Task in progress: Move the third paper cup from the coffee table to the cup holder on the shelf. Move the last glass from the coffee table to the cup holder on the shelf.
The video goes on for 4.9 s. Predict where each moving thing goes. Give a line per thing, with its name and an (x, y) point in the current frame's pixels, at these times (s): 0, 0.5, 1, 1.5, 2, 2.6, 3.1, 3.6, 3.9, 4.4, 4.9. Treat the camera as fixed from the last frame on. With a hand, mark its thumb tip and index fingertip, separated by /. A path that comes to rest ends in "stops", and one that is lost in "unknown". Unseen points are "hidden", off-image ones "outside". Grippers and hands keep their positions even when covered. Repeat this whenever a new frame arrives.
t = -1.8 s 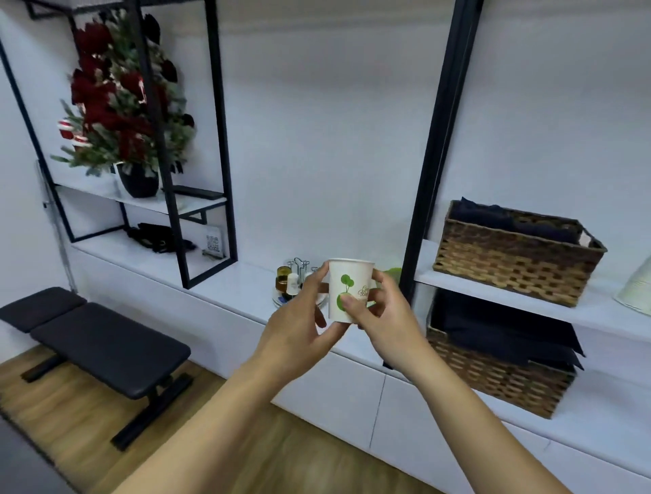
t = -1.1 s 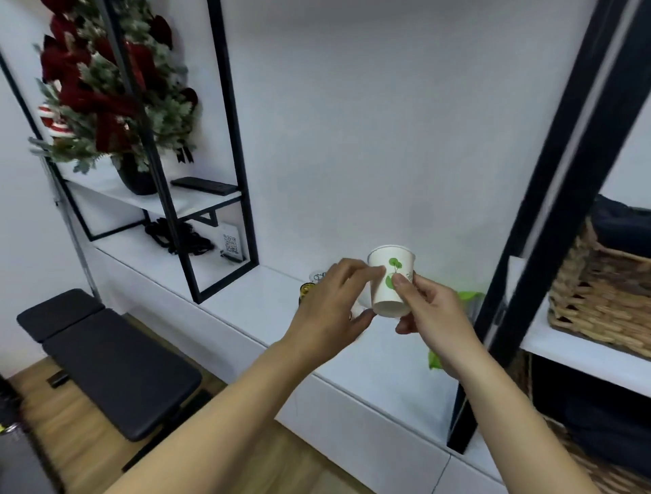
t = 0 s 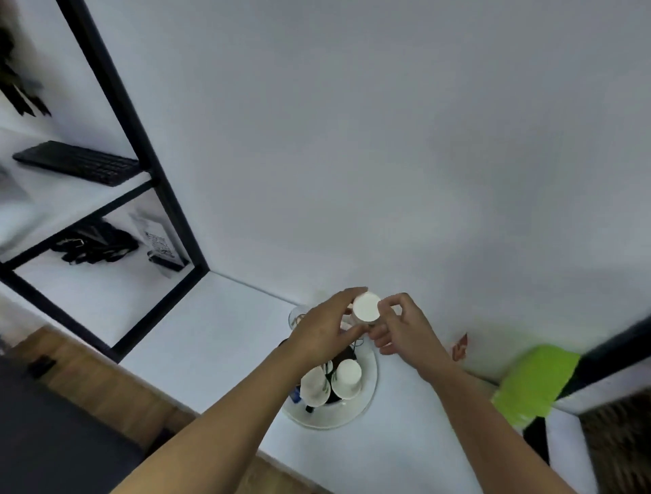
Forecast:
white paper cup with green leaf print: (366, 309) (357, 328) (355, 340) (352, 345) (352, 345) (352, 345) hidden hidden hidden hidden hidden
left hand: (364, 325)/(364, 290) (357, 338)/(355, 319) (354, 346)/(345, 336) (356, 315)/(356, 299) (367, 231)/(363, 200) (330, 206)/(296, 126) unknown
right hand: (380, 303)/(380, 309) (365, 331)/(365, 329) (358, 345)/(361, 337) (362, 322)/(368, 309) (366, 245)/(367, 221) (350, 197)/(359, 139) outside unknown

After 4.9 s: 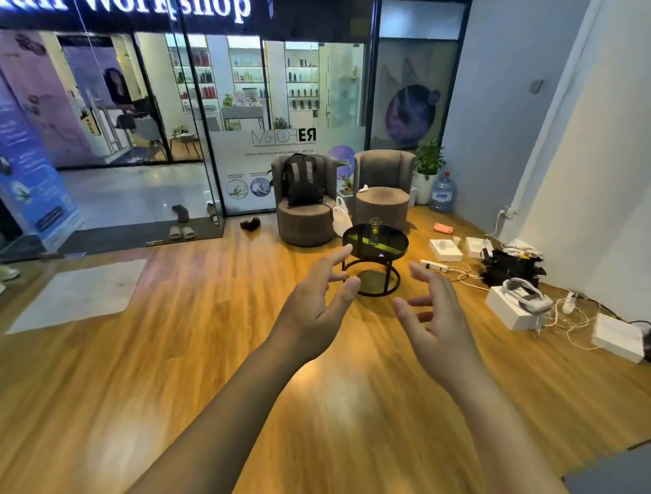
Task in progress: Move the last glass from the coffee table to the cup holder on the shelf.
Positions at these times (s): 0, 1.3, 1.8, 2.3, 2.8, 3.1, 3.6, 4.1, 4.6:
amber drinking glass: (375, 226) (375, 226) (375, 226) (375, 226) (375, 226) (375, 225) (384, 202) (416, 131) (436, 110)
left hand: (355, 274)/(351, 243) (368, 166)/(367, 162) (371, 175)/(371, 170) (376, 200)/(374, 193) (376, 225)/(371, 220) (377, 225)/(375, 222) (387, 202)/(384, 199) (418, 138)/(416, 128) (436, 114)/(436, 106)
right hand: (395, 299)/(409, 262) (378, 177)/(386, 169) (383, 176)/(389, 170) (378, 194)/(384, 189) (373, 218)/(383, 214) (373, 223)/(382, 217) (379, 199)/(388, 194) (406, 130)/(422, 122) (428, 107)/(441, 103)

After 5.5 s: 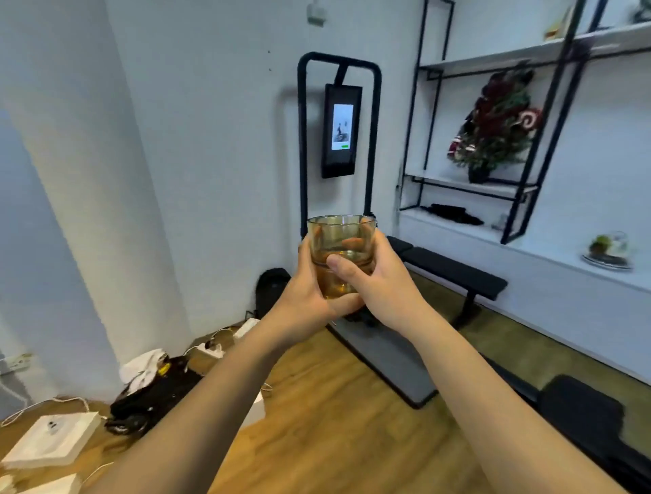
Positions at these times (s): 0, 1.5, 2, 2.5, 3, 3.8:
amber drinking glass: (343, 255) outside outside outside outside outside
left hand: (369, 294)/(336, 232) outside outside outside outside outside
right hand: (328, 257)/(341, 230) outside outside outside outside outside

